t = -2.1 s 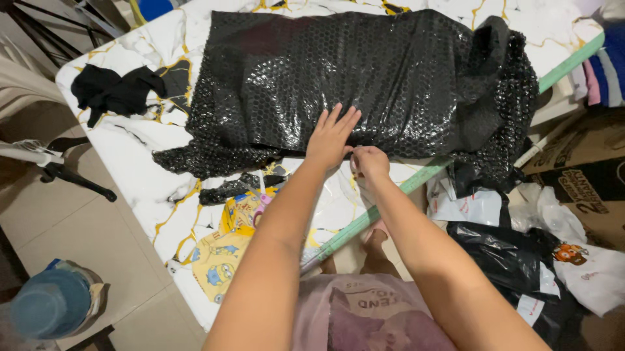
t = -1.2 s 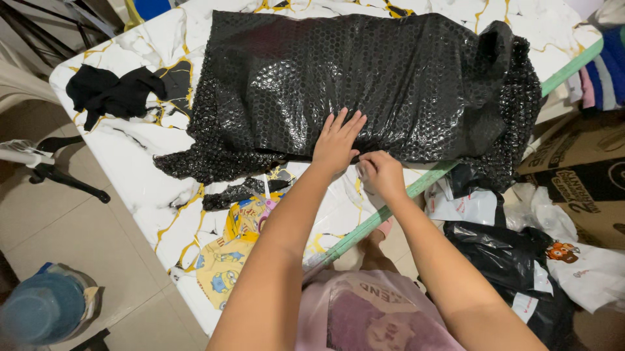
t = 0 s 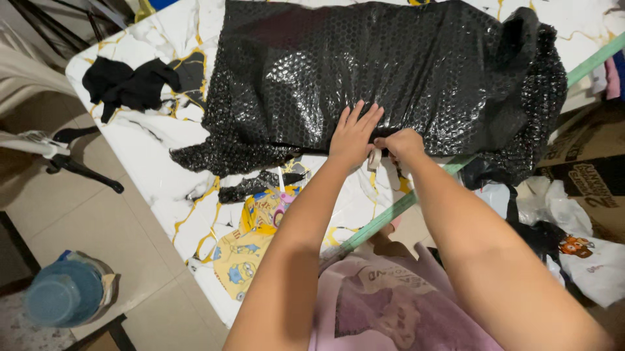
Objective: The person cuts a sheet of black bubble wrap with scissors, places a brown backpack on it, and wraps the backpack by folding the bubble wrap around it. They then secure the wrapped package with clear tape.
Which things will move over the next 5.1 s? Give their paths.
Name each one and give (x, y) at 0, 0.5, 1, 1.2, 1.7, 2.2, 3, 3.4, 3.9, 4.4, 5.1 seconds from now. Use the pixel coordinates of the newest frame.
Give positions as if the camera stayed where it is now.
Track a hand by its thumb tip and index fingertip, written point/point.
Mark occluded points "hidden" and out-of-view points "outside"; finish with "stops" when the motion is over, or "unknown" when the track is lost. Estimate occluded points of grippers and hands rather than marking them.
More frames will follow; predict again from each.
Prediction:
black bubble wrap package: (383, 80) (385, 83) (383, 85) (380, 87) (383, 87) (384, 84) (385, 84) (370, 93) (370, 93) (370, 93) (374, 82)
roll of clear tape: (374, 159) (379, 161) (376, 171) (375, 172) (376, 168) (380, 163) (379, 166) (364, 184) (364, 184) (364, 184) (368, 170)
pink-handled scissors: (284, 198) (284, 198) (284, 198) (284, 198) (284, 198) (284, 198) (284, 198) (284, 198) (273, 197) (360, 173) (363, 126)
left hand: (373, 147)/(380, 109) (372, 150)/(381, 113) (368, 147)/(375, 115) (374, 144)/(372, 117) (373, 153)/(372, 121) (374, 155)/(375, 116) (369, 154)/(370, 116) (341, 175)/(340, 144) (284, 198)/(270, 189) (343, 171)/(335, 170) (370, 166)/(350, 158)
right hand: (375, 143)/(384, 153) (379, 163)/(385, 163) (370, 164)/(375, 170) (368, 167)/(368, 173) (364, 170)/(369, 172) (372, 166)/(371, 174) (366, 179)/(367, 172) (352, 196)/(362, 182) (288, 196)/(293, 183) (366, 180)/(359, 166) (361, 136)/(361, 113)

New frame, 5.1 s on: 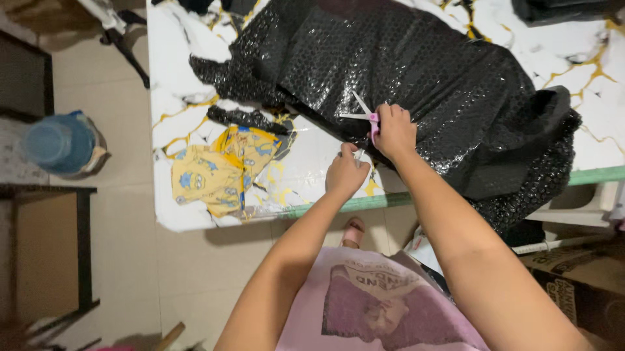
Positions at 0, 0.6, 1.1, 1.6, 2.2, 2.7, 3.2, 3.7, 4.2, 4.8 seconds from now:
black bubble wrap package: (400, 88) (405, 97) (405, 97) (405, 97) (405, 97) (405, 99) (402, 93) (407, 90) (424, 90) (422, 92)
roll of clear tape: (358, 156) (362, 162) hidden hidden hidden (279, 178) stops
pink-handled scissors: (372, 117) (394, 176) (392, 179) (361, 174) (314, 170) stops
left hand: (365, 164)/(351, 149) (359, 162)/(359, 169) (360, 162)/(360, 169) (325, 169)/(320, 163) (290, 176)/(284, 164) (372, 149)/(363, 162) (363, 157)/(349, 156) (370, 155)/(369, 157) (303, 118)/(307, 120) (299, 96)/(306, 101)
right hand: (370, 133)/(378, 112) (392, 190)/(388, 187) (393, 185)/(388, 192) (363, 186)/(365, 178) (361, 148)/(360, 140) (374, 149)/(386, 126) (376, 142)/(381, 127) (389, 141)/(391, 125) (317, 109)/(306, 89) (327, 48)/(332, 64)

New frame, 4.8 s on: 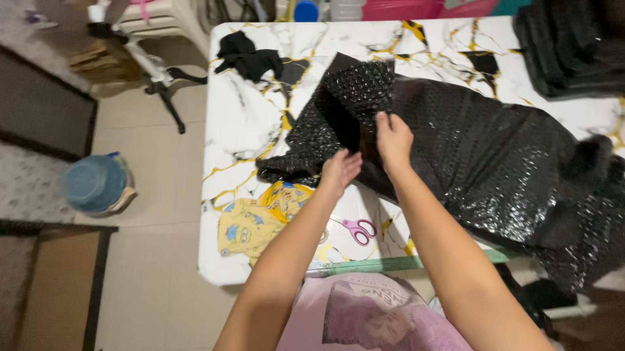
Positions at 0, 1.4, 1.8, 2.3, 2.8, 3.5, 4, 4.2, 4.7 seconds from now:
roll of clear tape: (322, 235) (322, 235) (326, 227) (372, 215) (382, 210) (398, 198) (410, 167) stops
left hand: (343, 152)/(349, 156) (319, 176)/(318, 173) (324, 214)/(315, 212) (364, 198)/(362, 197) (377, 201)/(376, 203) (384, 191)/(386, 193) (404, 176)/(403, 173) (399, 169)/(402, 172) (403, 172)/(401, 171)
right hand: (381, 115)/(384, 128) (356, 198)/(355, 195) (329, 225)/(338, 222) (369, 219)/(380, 204) (383, 215)/(394, 209) (397, 193)/(395, 182) (413, 164)/(410, 152) stops

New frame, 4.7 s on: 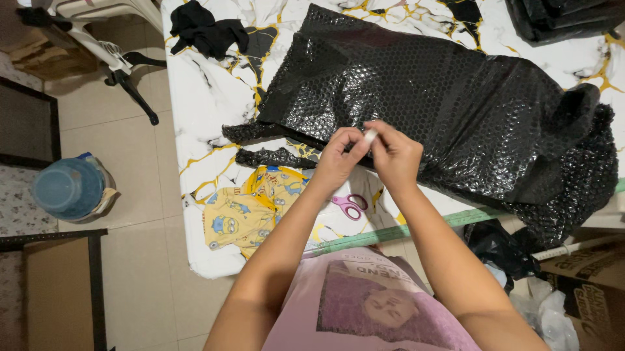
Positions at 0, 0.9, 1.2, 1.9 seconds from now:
roll of clear tape: (370, 137) (373, 152) (370, 151) (358, 172)
left hand: (365, 142)/(364, 142) (344, 144)/(349, 154) (360, 150)/(355, 159) (353, 170)/(346, 170)
right hand: (373, 134)/(369, 121) (378, 153)/(371, 142) (377, 152)/(369, 136) (361, 172)/(359, 169)

